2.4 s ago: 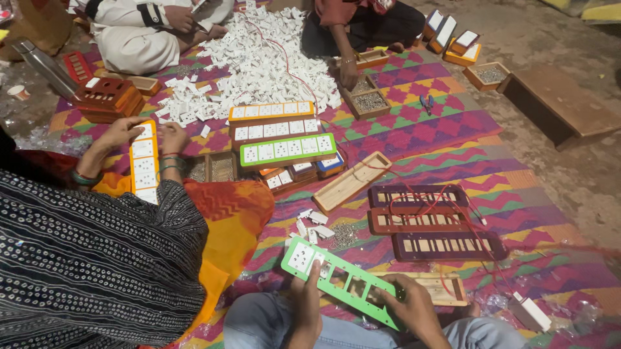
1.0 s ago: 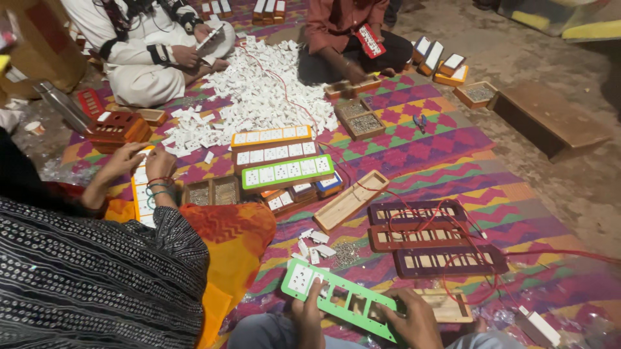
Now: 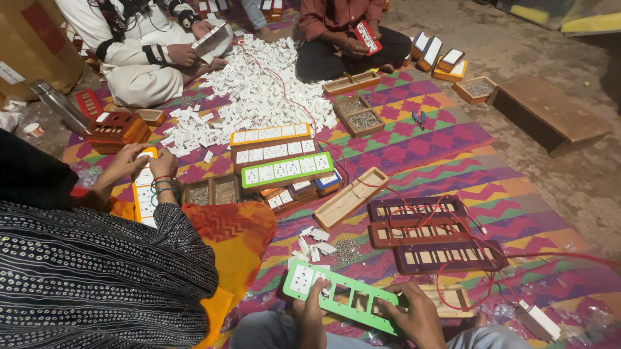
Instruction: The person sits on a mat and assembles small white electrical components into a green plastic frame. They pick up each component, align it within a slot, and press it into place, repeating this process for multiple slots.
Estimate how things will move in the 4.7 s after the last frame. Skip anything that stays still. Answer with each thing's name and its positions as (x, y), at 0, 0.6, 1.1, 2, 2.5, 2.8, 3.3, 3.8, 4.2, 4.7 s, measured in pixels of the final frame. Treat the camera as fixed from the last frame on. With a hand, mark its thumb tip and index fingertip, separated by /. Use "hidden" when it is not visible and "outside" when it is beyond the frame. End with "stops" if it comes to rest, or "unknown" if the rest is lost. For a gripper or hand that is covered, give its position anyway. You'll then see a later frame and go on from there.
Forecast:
green plastic switchboard frame: (343, 297) (344, 296) (344, 298) (344, 297) (347, 297) (347, 296) (346, 299) (368, 307) (365, 314) (361, 321)
left hand: (321, 281)/(321, 277) (322, 281)/(320, 277) (320, 282)/(323, 278) (323, 282)/(323, 275) (327, 286)/(327, 277) (326, 285)/(326, 276) (327, 287)/(322, 278) (331, 303)/(349, 297) (335, 301)/(351, 303) (344, 309)/(359, 310)
right hand: (383, 303)/(389, 290) (384, 302)/(391, 293) (384, 304)/(390, 293) (386, 302)/(391, 292) (389, 303)/(393, 292) (389, 302)/(393, 291) (391, 306)/(394, 293) (410, 306)/(423, 281) (395, 317)/(397, 286) (329, 273)/(322, 263)

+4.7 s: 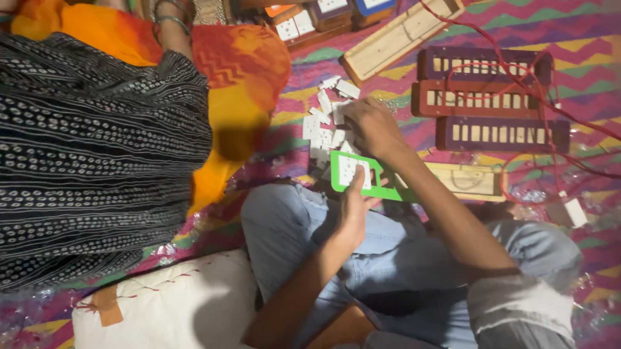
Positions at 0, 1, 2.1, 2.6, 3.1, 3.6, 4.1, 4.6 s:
green plastic switchboard frame: (375, 181) (384, 170) (386, 181) (395, 190) (397, 186) (392, 178) (385, 180) (372, 181)
small white switch module: hidden (409, 146) (417, 164) (388, 191) (388, 179) (382, 171) (380, 172) (366, 173)
left hand: (359, 169)/(372, 168) (346, 162)/(363, 155) (345, 172)/(366, 169) (359, 182)/(366, 174) (384, 188)/(384, 174) (382, 179)/(383, 165) (382, 181)/(382, 169) (366, 181)/(362, 173)
right hand: (347, 128)/(340, 115) (417, 151)/(406, 144) (416, 177)/(416, 163) (394, 191)/(392, 175) (390, 179)/(399, 169) (388, 171)/(393, 163) (386, 173)/(392, 166) (418, 154)/(417, 156)

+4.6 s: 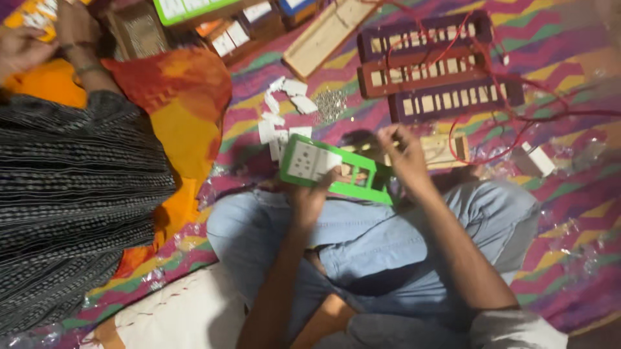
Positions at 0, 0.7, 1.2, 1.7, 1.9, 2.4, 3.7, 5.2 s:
green plastic switchboard frame: (340, 172) (335, 177) (336, 181) (342, 169) (343, 166) (346, 167) (348, 188) (338, 166)
small white switch module: (333, 165) (327, 175) (330, 178) (328, 160) (329, 156) (332, 156) (349, 184) (321, 158)
left hand: (334, 173)/(329, 166) (336, 178)/(331, 171) (337, 183)/(330, 178) (336, 165)/(335, 159) (336, 160)/(334, 154) (338, 161)/(336, 156) (354, 190)/(352, 181) (321, 164)/(320, 155)
right hand: (378, 137)/(378, 139) (350, 109)/(346, 103) (349, 111)/(350, 107) (359, 98)/(364, 94) (385, 113)/(381, 108) (386, 136)/(384, 131) (364, 167)/(365, 165) (346, 162)/(352, 150)

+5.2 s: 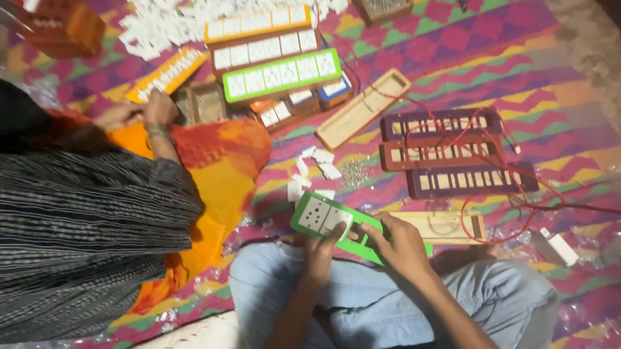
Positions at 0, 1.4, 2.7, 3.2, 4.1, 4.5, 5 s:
green plastic switchboard frame: (357, 232) (378, 251) (305, 154) (318, 158) (371, 184) stops
small white switch module: (343, 223) (344, 245) (319, 205) (328, 214) (366, 229) stops
left hand: (342, 228)/(341, 220) (343, 273)/(344, 234) (301, 212)/(317, 201) (307, 219)/(331, 209) (348, 227)/(365, 228) (344, 227)/(369, 228) (341, 222)/(370, 223)
right hand: (365, 229)/(372, 218) (368, 242)/(376, 231) (384, 205)/(384, 199) (380, 190)/(383, 188) (389, 236)/(393, 231) (381, 238)/(381, 228) (380, 235)/(381, 225)

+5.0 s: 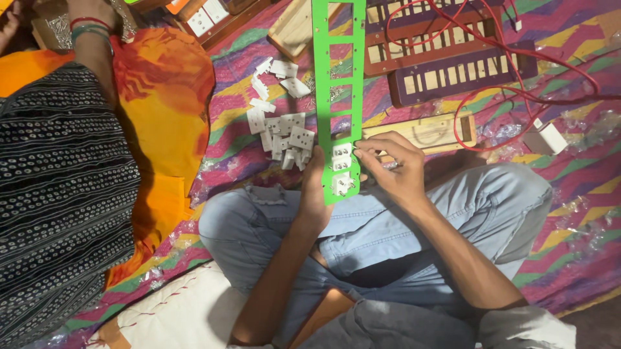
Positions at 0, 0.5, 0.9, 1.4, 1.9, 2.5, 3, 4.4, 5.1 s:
green plastic switchboard frame: (341, 95) (340, 94) (342, 95) (348, 93) (350, 94) (343, 99) (351, 103) (323, 101) (324, 100)
small white switch module: (342, 151) (342, 152) (342, 151) (344, 152) (345, 151) (342, 144) (348, 141) (328, 129) (328, 127)
left hand: (314, 147)/(348, 141) (315, 149)/(345, 141) (318, 151)/(347, 149) (327, 153)/(343, 147) (328, 154)/(340, 140) (324, 147)/(336, 140) (329, 143)/(341, 135) (302, 126)/(335, 125) (302, 125)/(334, 122)
right hand: (361, 154)/(360, 142) (359, 155)/(359, 145) (359, 155)/(362, 144) (358, 154)/(360, 142) (362, 151)/(360, 145) (355, 141)/(362, 140) (360, 133)/(372, 144) (348, 138)/(347, 134) (343, 142)/(344, 134)

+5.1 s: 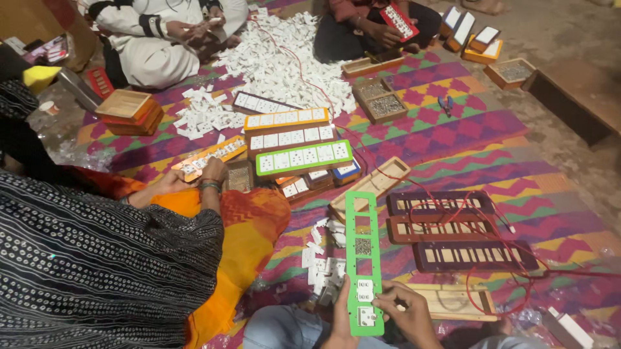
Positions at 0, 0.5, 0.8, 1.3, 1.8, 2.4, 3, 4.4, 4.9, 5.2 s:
left hand: (344, 278)/(370, 282) (343, 280)/(370, 286) (344, 277)/(372, 282) (345, 268)/(383, 278) (344, 276)/(372, 281) (345, 280)/(367, 285) (341, 279)/(366, 285) (211, 150)/(221, 140) (208, 155)/(214, 141) (203, 154)/(203, 137)

